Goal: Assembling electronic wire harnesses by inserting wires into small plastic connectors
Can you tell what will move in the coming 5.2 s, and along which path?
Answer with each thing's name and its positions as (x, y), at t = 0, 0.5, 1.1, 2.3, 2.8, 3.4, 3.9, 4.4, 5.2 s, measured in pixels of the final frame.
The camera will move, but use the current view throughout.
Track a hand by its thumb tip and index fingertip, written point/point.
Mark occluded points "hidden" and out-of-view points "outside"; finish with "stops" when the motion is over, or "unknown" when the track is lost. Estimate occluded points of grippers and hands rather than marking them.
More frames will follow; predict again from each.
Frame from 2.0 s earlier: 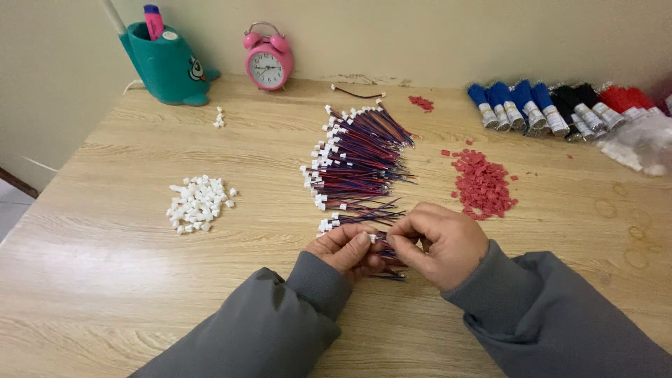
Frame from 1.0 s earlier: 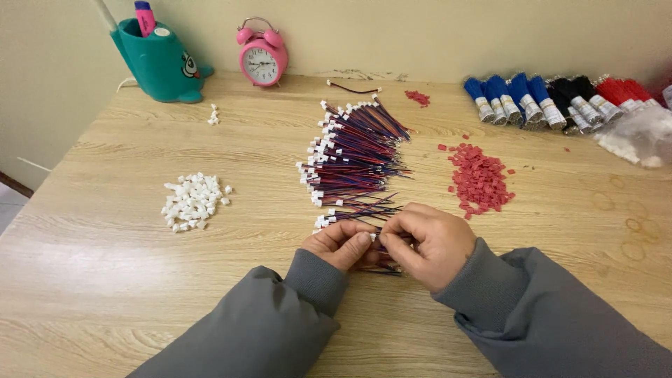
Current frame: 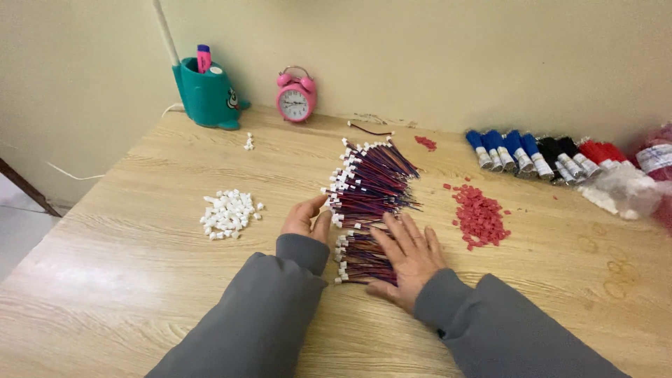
pile of red and blue wire harnesses: (370, 208) (367, 195) (373, 201) (374, 223) (357, 255) (377, 264) stops
wire harness with white connector: hidden hidden hidden hidden hidden (368, 316) (376, 322) (376, 324) (361, 227)
small red plastic clip: hidden hidden hidden hidden hidden (484, 258) (472, 257) (476, 242) (396, 232)
left hand: (327, 213)/(325, 198) (340, 214)/(334, 199) (358, 197)/(342, 174) (412, 343)/(406, 265) (352, 304)/(361, 284) (326, 328)/(323, 289) (342, 322)/(340, 312) (337, 321)/(343, 311) (357, 229)/(353, 214)
right hand: (365, 286)/(370, 229) (364, 238)/(368, 204) (367, 169)/(382, 151) (365, 198)/(371, 176) (364, 232)/(360, 209) (460, 314)/(458, 302) (467, 260)/(472, 254) (479, 245)/(479, 249) (389, 245)/(393, 229)

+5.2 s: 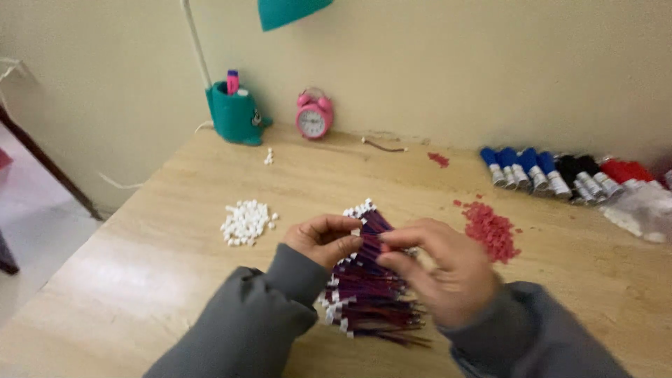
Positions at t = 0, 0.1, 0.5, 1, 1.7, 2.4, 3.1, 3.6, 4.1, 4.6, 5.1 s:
wire harness with white connector: (365, 242) (370, 238) (373, 245) (370, 248) (370, 247) (369, 248) (369, 249) (367, 253) (372, 262) (378, 269) (379, 253)
small red plastic clip: (384, 248) (378, 237) (374, 240) (371, 243) (371, 242) (370, 242) (369, 246) (367, 252) (373, 261) (377, 269) hidden
left hand: (360, 243)/(357, 228) (366, 242)/(362, 229) (368, 243)/(370, 237) (363, 244)/(358, 236) (363, 246)/(361, 235) (362, 245)/(361, 234) (365, 249)/(363, 237) (365, 254)/(362, 235) (370, 263)/(366, 238) (376, 274)/(377, 245) (362, 255)/(362, 238)
right hand: (382, 259)/(386, 245) (375, 246)/(378, 233) (371, 242)/(373, 234) (368, 245)/(368, 238) (371, 246)/(373, 238) (370, 247)/(369, 237) (371, 249)/(369, 241) (367, 253)/(365, 245) (373, 262)/(369, 255) (376, 270)/(376, 265) (389, 255)/(387, 250)

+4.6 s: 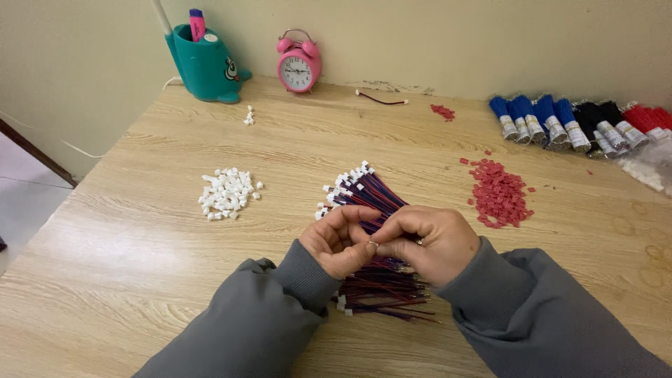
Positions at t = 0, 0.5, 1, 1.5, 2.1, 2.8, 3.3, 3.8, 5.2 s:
wire harness with white connector: (377, 247) (378, 228) (375, 337) (417, 351) stops
wire harness with white connector: hidden hidden (371, 308) (389, 310) (395, 290) (408, 294) (424, 295) (431, 300) (390, 240)
small red plastic clip: hidden hidden hidden hidden hidden hidden (466, 182) (443, 200) (388, 237)
left hand: (374, 248)/(374, 215) (358, 228)/(357, 208) (357, 293)/(360, 281) (352, 310)/(352, 302) (352, 278)/(349, 268) (373, 306)/(366, 292) (388, 314)/(387, 290) (400, 318)/(387, 294) (376, 234)/(374, 216)
right hand: (374, 245)/(375, 240) (389, 228)/(387, 221) (387, 332)/(386, 331) (484, 235)/(483, 220) (470, 205)/(472, 200) (478, 187)/(480, 189) (467, 187)/(471, 180) (448, 205)/(445, 198) (392, 238)/(388, 231)

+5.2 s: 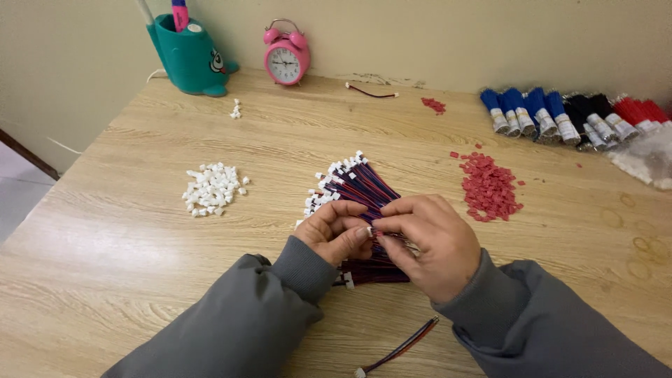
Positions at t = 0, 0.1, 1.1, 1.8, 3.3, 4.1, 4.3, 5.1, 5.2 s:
left hand: (365, 229)/(363, 210) (365, 229)/(364, 210) (364, 235)/(364, 212) (360, 231)/(369, 231) (360, 232)/(364, 239) stops

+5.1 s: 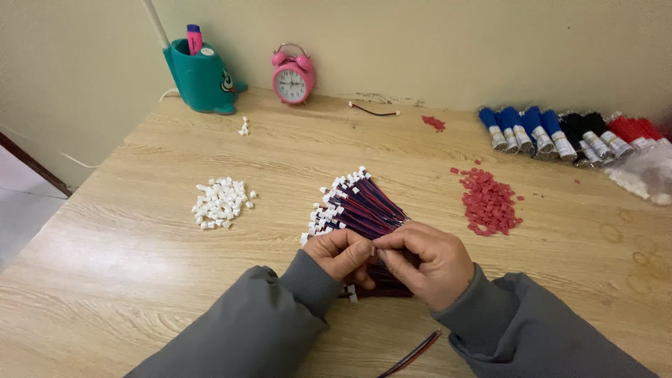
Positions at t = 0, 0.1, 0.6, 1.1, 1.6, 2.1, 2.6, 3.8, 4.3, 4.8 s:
wire harness with white connector: (378, 251) (377, 250) (396, 343) stops
wire harness with white connector: hidden hidden hidden hidden (396, 275) (397, 287) (396, 271) (356, 247) stops
small red plastic clip: hidden hidden hidden hidden hidden hidden hidden (367, 239) (362, 244) (353, 244)
left hand: (365, 247)/(368, 255) (368, 245)/(367, 255) (356, 305)/(351, 287) (353, 270)/(351, 269) (352, 279)/(357, 274) (365, 279)/(364, 271) (363, 269)/(365, 261) (338, 235)/(343, 228) (346, 237)/(341, 224) (348, 241)/(345, 225)
right hand: (382, 253)/(376, 245) (382, 249)/(374, 243) (381, 302)/(378, 298) (409, 254)/(398, 245) (464, 230)/(470, 222) (476, 218)/(478, 219) (464, 226)/(470, 225) (370, 251)/(372, 232) (365, 248)/(363, 234) (354, 246)/(354, 238)

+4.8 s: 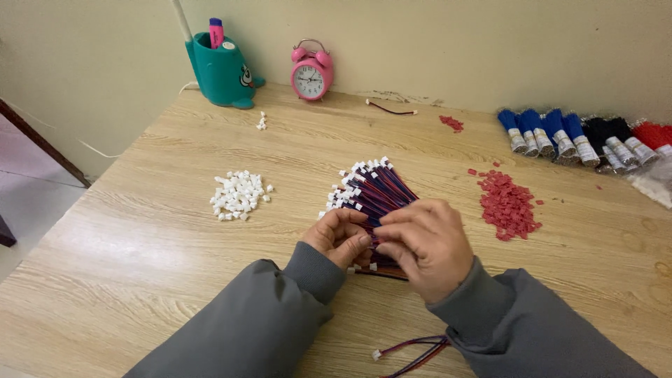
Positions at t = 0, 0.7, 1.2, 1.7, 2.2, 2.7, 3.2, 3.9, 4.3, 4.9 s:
wire harness with white connector: (376, 243) (376, 245) (377, 239) (379, 242) (376, 243) (377, 247) (379, 249) (379, 254) (381, 253) (418, 324)
left hand: (368, 236)/(365, 221) (371, 241)/(366, 221) (370, 235)/(365, 219) (371, 239)/(366, 221) (369, 237)/(366, 220) (374, 243)/(369, 224) (373, 243)/(370, 222) (375, 249)/(373, 226) (374, 249)/(373, 224) (356, 279)/(351, 267)
right hand: (377, 241)/(378, 233) (374, 247)/(373, 240) (376, 242)/(376, 233) (376, 246)/(379, 231) (375, 243)/(375, 236) (376, 245)/(374, 241) (380, 244)/(375, 241) (379, 246)/(379, 246) (381, 252)/(381, 248) (413, 278)/(412, 271)

